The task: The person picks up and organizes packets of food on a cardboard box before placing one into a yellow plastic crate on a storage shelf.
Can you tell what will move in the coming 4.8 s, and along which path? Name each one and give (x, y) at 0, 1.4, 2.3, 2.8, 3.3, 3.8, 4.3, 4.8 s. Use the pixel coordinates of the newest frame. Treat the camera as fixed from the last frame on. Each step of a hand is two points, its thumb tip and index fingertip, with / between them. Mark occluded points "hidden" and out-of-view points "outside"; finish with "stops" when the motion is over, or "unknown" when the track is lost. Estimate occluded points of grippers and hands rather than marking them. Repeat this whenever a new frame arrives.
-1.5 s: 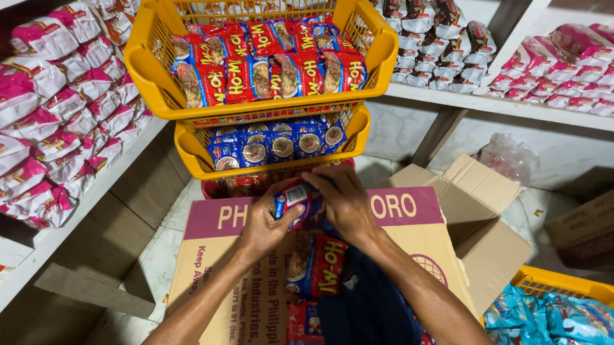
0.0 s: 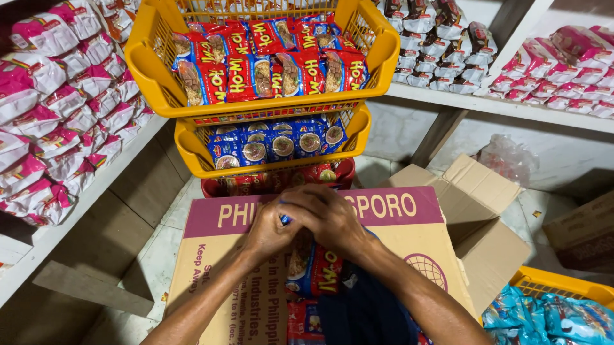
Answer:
red and blue Ho-Mi noodle packet: (287, 218) (292, 205) (289, 210) (292, 209) (295, 208) (296, 205) stops
left hand: (309, 216)/(309, 219) (283, 187)/(281, 184) (287, 189)/(286, 184) (301, 199)/(297, 187) (296, 195)/(296, 188) (295, 194)/(295, 187) (306, 205)/(301, 188) (289, 190)/(299, 190)
right hand: (293, 213)/(277, 205) (316, 189)/(309, 182) (306, 194)/(299, 192) (311, 190)/(303, 181) (312, 189)/(309, 178) (317, 185)/(315, 165) (314, 185)/(310, 172) (326, 176)/(329, 164)

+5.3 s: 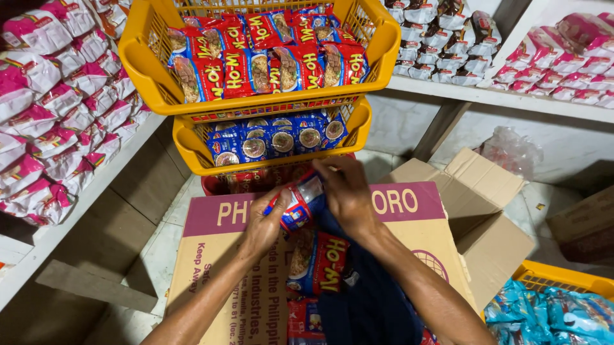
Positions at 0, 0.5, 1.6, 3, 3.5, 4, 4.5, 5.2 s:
red and blue Ho-Mi noodle packet: (298, 200) (287, 203) (293, 198) (291, 202) (286, 199) (273, 192) (277, 194) (287, 185)
left hand: (286, 189)/(299, 189) (269, 185)/(283, 188) (272, 186)/(283, 186) (292, 197)/(288, 189) (279, 188)/(275, 182) (256, 180)/(255, 174) (266, 182)/(267, 174) (262, 176)/(274, 161)
right hand: (326, 173)/(315, 162) (297, 192)/(288, 185) (312, 183)/(312, 171) (316, 187)/(311, 175) (317, 185)/(311, 174) (303, 193)/(302, 186) (302, 195)/(299, 187) (320, 183)/(322, 170)

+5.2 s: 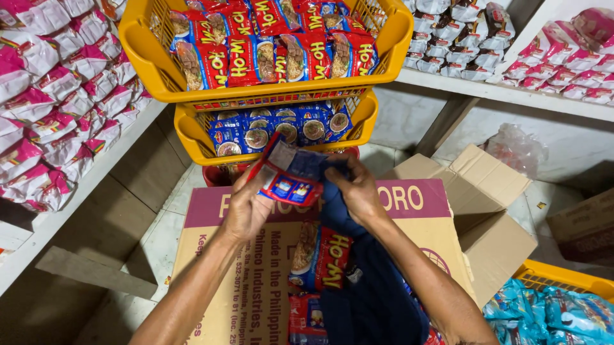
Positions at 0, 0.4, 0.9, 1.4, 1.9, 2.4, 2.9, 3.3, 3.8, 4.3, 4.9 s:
red and blue Ho-Mi noodle packet: (291, 175) (297, 177) (297, 178) (298, 181) (292, 186) (292, 185) (286, 186) (274, 177) (285, 178) (276, 177) (277, 175)
left hand: (266, 165)/(279, 150) (293, 189)/(289, 166) (305, 197)/(291, 167) (307, 196)/(294, 171) (304, 198)/(295, 173) (301, 198)/(288, 174) (290, 186)/(280, 175) (274, 177)/(265, 164) (278, 178)/(277, 176) (267, 162)/(266, 162) (261, 171)/(263, 171)
right hand: (324, 174)/(327, 160) (327, 172)/(329, 161) (333, 167)/(330, 158) (328, 171)/(323, 162) (316, 180)/(299, 173) (327, 171)/(313, 163) (325, 171)/(320, 161) (318, 175)/(311, 166) (294, 200)/(279, 195) (311, 181)/(304, 172) (296, 199)/(282, 197)

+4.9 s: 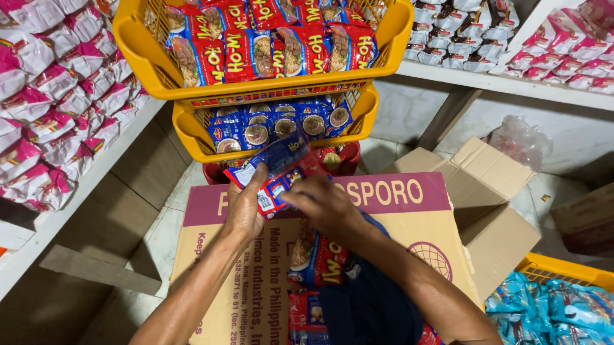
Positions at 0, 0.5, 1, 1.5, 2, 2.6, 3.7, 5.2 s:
red and blue Ho-Mi noodle packet: (276, 173) (279, 174) (293, 177) (277, 175) (274, 177) (279, 178) (282, 178) (285, 167)
dark navy cloth: (368, 292) (367, 291) (368, 292) (368, 292) (367, 284) (367, 281) (367, 280) (368, 287)
left hand: (260, 169)/(262, 169) (263, 170)/(267, 167) (278, 163)/(285, 167) (252, 160)/(263, 164) (249, 164)/(257, 167) (253, 164)/(261, 166) (259, 164)/(265, 170) (267, 171)/(277, 165)
right hand: (295, 198)/(281, 195) (287, 203)/(279, 202) (293, 206)/(282, 201) (304, 192)/(296, 186) (316, 174)/(311, 165) (317, 170)/(314, 154) (322, 169)/(320, 158) (331, 178)/(324, 173)

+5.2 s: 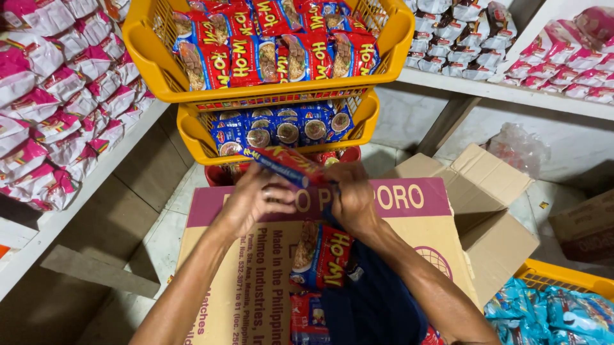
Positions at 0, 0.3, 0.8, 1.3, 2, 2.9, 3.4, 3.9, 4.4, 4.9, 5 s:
red and blue Ho-Mi noodle packet: (288, 167) (270, 177) (274, 177) (287, 182) (290, 188) (292, 187) (296, 180) (295, 177) (293, 177) (291, 181) (294, 185)
left hand: (270, 171)/(280, 165) (264, 170)/(269, 157) (278, 175)/(277, 161) (283, 176)/(292, 172) (282, 177)/(289, 176) (268, 169)/(295, 179) (268, 167)/(292, 173) (278, 175)/(289, 163) (286, 180)/(297, 174) (305, 206)/(300, 180) (309, 210)/(302, 179)
right hand: (333, 178)/(327, 173) (303, 197)/(303, 187) (299, 196)/(285, 188) (313, 188)/(294, 180) (299, 197)/(290, 183) (312, 184)/(291, 169) (315, 190)/(287, 176) (311, 184)/(297, 166) (311, 193)/(284, 184) (316, 194)/(290, 182) (312, 187)/(302, 168)

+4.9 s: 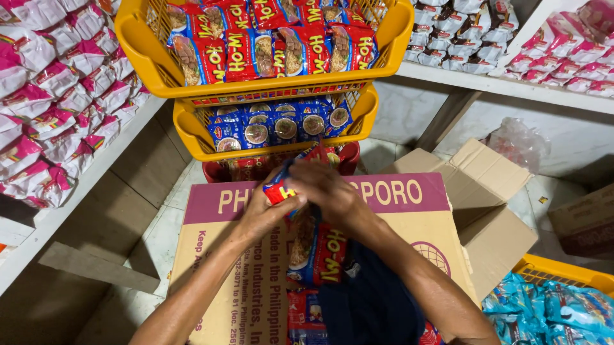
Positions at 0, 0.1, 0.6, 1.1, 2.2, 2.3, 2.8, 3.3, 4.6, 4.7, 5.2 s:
left hand: (304, 205)/(299, 178) (307, 208)/(301, 177) (304, 205)/(300, 193) (304, 205)/(300, 192) (306, 203)/(302, 193) (305, 203)/(302, 193) (304, 205)/(300, 194) (301, 207)/(300, 196) (256, 164)/(291, 173) (260, 156)/(294, 164) (262, 161)/(292, 167)
right hand: (315, 193)/(288, 181) (311, 186)/(301, 166) (312, 184)/(291, 174) (309, 184)/(291, 175) (307, 184)/(290, 175) (308, 184)/(289, 175) (309, 184)/(290, 176) (304, 185)/(285, 174) (293, 202)/(276, 194) (312, 176)/(299, 159) (300, 185)/(280, 172)

